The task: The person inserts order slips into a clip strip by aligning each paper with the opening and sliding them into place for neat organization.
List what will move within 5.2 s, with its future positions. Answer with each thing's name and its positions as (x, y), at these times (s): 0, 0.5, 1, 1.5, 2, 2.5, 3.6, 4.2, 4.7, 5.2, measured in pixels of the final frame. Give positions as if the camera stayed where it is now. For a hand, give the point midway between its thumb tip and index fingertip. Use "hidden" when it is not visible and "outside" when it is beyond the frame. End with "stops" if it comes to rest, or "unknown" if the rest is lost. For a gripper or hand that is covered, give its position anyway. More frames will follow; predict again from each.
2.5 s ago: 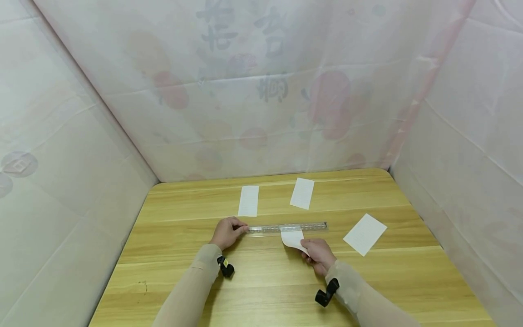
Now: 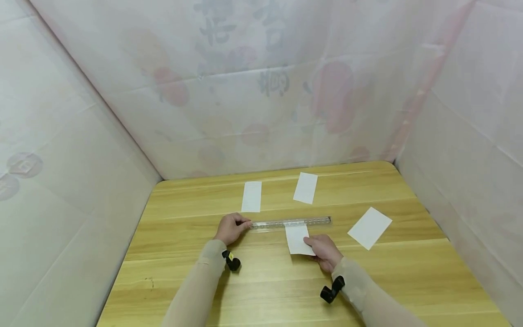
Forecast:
white paper order slip: (298, 239) (298, 241) (296, 241) (298, 240) (300, 238) (302, 238) (307, 239) (307, 239) stops
left hand: (258, 225) (259, 225) (261, 227) (261, 227) (261, 227) (261, 227) (260, 230) (256, 231) (256, 231) (272, 227)
right hand: (311, 243) (309, 242) (308, 245) (310, 243) (312, 242) (314, 242) (320, 241) (319, 242) (320, 239) (326, 242)

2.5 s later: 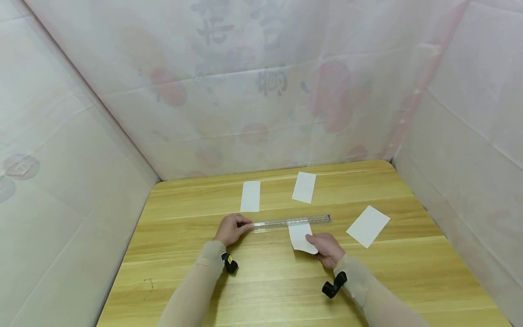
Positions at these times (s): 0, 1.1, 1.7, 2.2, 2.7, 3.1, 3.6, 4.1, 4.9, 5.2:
left hand: (261, 227) (259, 229) (255, 230) (255, 231) (271, 226) (278, 227) stops
right hand: (314, 241) (319, 240) (318, 241) (319, 238) (325, 240) (324, 241) (324, 240) (324, 238) (324, 231) (324, 231)

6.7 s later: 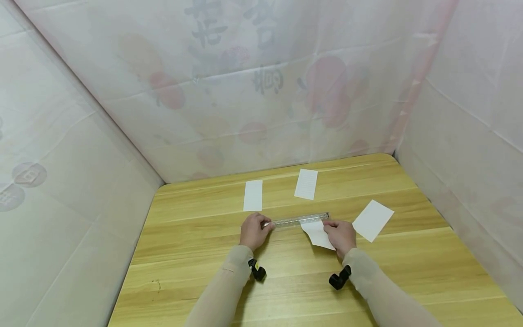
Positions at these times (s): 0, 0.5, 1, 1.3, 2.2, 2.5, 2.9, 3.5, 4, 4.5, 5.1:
right hand: (333, 226) (335, 226) (337, 226) (339, 226) (340, 227) (340, 226) (341, 226) (341, 226) (341, 226) (341, 225) (334, 238)

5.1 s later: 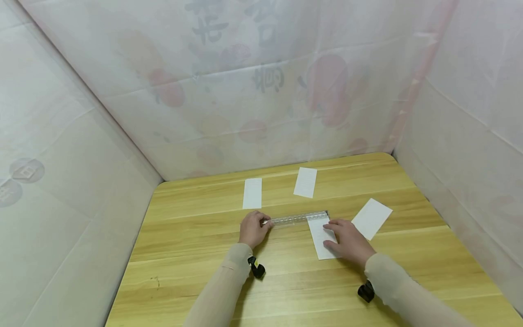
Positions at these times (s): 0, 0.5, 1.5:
right hand: (333, 236) (330, 241) (336, 213)

